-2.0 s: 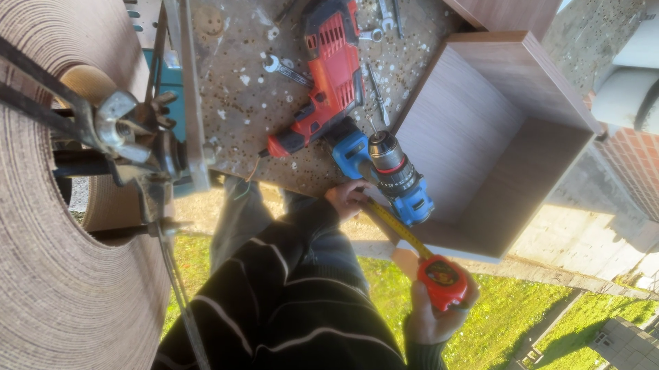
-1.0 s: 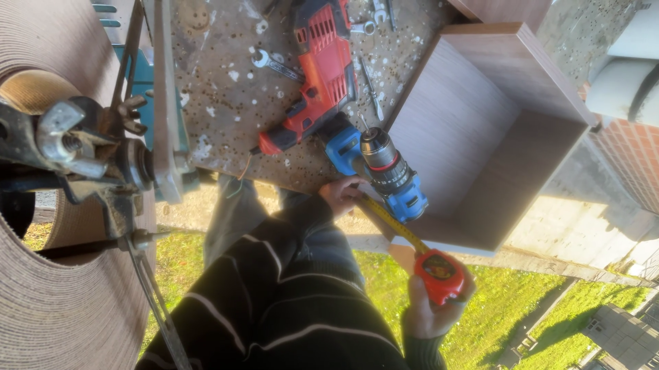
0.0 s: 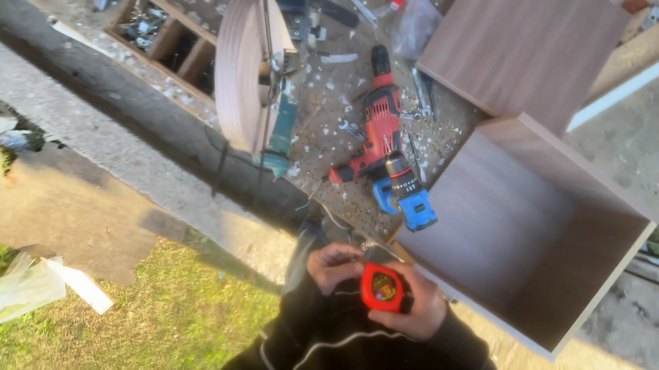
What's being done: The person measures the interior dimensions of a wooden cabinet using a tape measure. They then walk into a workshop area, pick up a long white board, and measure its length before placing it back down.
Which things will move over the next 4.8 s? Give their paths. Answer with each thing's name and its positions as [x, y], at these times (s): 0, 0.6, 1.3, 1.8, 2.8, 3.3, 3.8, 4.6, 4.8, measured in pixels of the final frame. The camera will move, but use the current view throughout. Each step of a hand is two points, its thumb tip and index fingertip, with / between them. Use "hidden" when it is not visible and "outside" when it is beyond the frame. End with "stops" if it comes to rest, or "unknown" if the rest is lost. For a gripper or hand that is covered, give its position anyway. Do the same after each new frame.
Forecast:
red tape measure with yellow blade: [382, 289] outside outside outside outside outside outside outside outside
left hand: [357, 267]/[359, 254] [344, 347]/[357, 338] outside/[298, 366] outside outside outside outside outside outside
right hand: [374, 318]/[386, 267] outside/[369, 348] outside outside outside outside outside outside outside

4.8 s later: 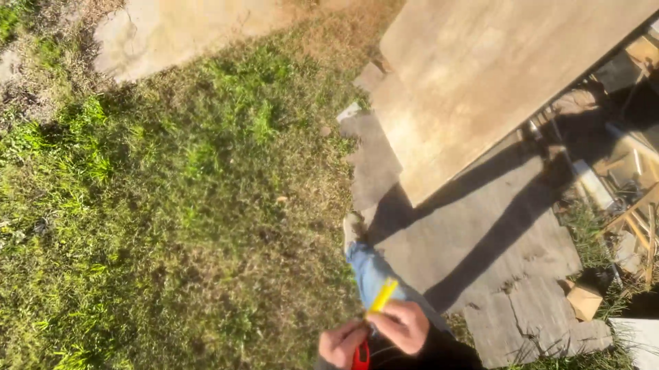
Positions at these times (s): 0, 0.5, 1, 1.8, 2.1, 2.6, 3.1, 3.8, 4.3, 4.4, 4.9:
red tape measure with yellow blade: [360, 355] [322, 109] outside outside outside outside outside outside outside outside outside
left hand: [363, 336]/[367, 329] [325, 118]/[328, 120] outside outside outside outside outside outside outside outside outside
right hand: [375, 323]/[373, 316] [369, 53]/[363, 61] outside outside outside outside outside outside outside outside outside

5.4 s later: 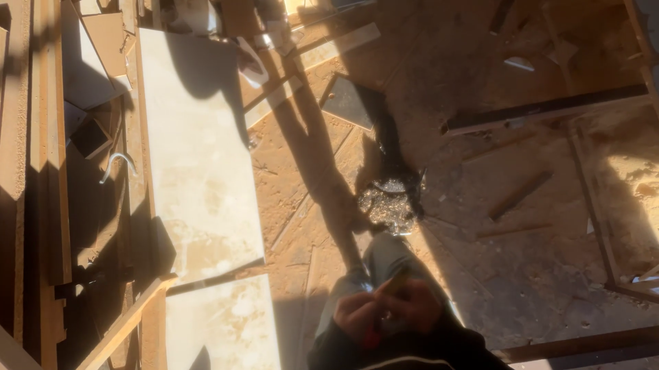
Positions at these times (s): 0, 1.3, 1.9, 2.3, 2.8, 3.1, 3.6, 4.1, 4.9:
red tape measure with yellow blade: [372, 331] outside outside outside outside outside outside outside outside
left hand: [389, 314]/[385, 311] outside outside outside outside outside outside outside outside
right hand: [381, 303]/[379, 295] outside outside outside outside outside outside outside outside

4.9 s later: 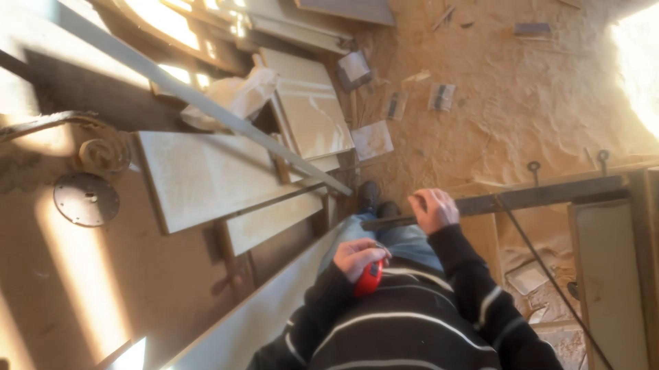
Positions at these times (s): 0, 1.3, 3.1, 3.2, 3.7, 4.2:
red tape measure with yellow blade: [369, 276] [393, 170] outside outside outside outside
left hand: [377, 252]/[385, 254] [419, 188]/[406, 189] outside outside outside outside
right hand: [411, 198]/[418, 196] [471, 164]/[470, 170] unknown

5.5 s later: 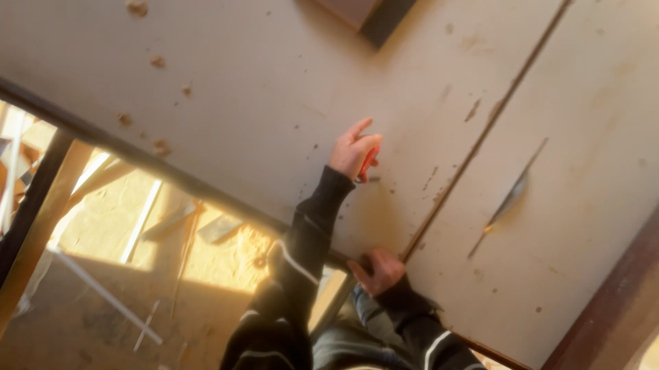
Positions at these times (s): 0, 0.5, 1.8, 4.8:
red tape measure with yellow blade: [367, 161] [237, 294] [390, 283] [387, 332]
left hand: [373, 138]/[366, 123] [225, 272]/[239, 255] [322, 238]/[308, 228] unknown
right hand: [352, 263]/[365, 261] [335, 232]/[319, 216] [401, 265]/[388, 271] [399, 334]/[388, 321]

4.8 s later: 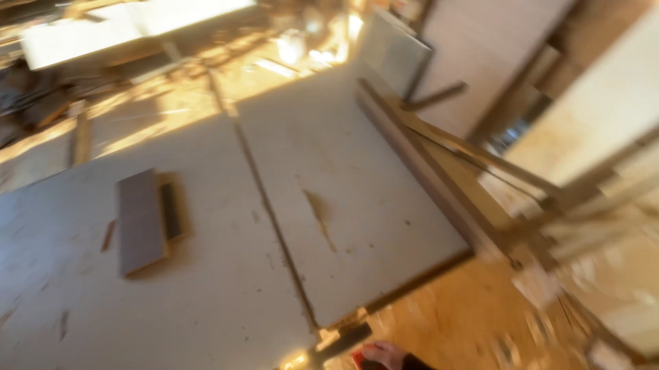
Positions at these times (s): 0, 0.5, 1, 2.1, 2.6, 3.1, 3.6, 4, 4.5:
red tape measure with yellow blade: [362, 359] [423, 369] outside outside outside outside outside outside outside
right hand: [365, 350]/[359, 351] [422, 359]/[413, 359] outside outside outside outside outside outside outside

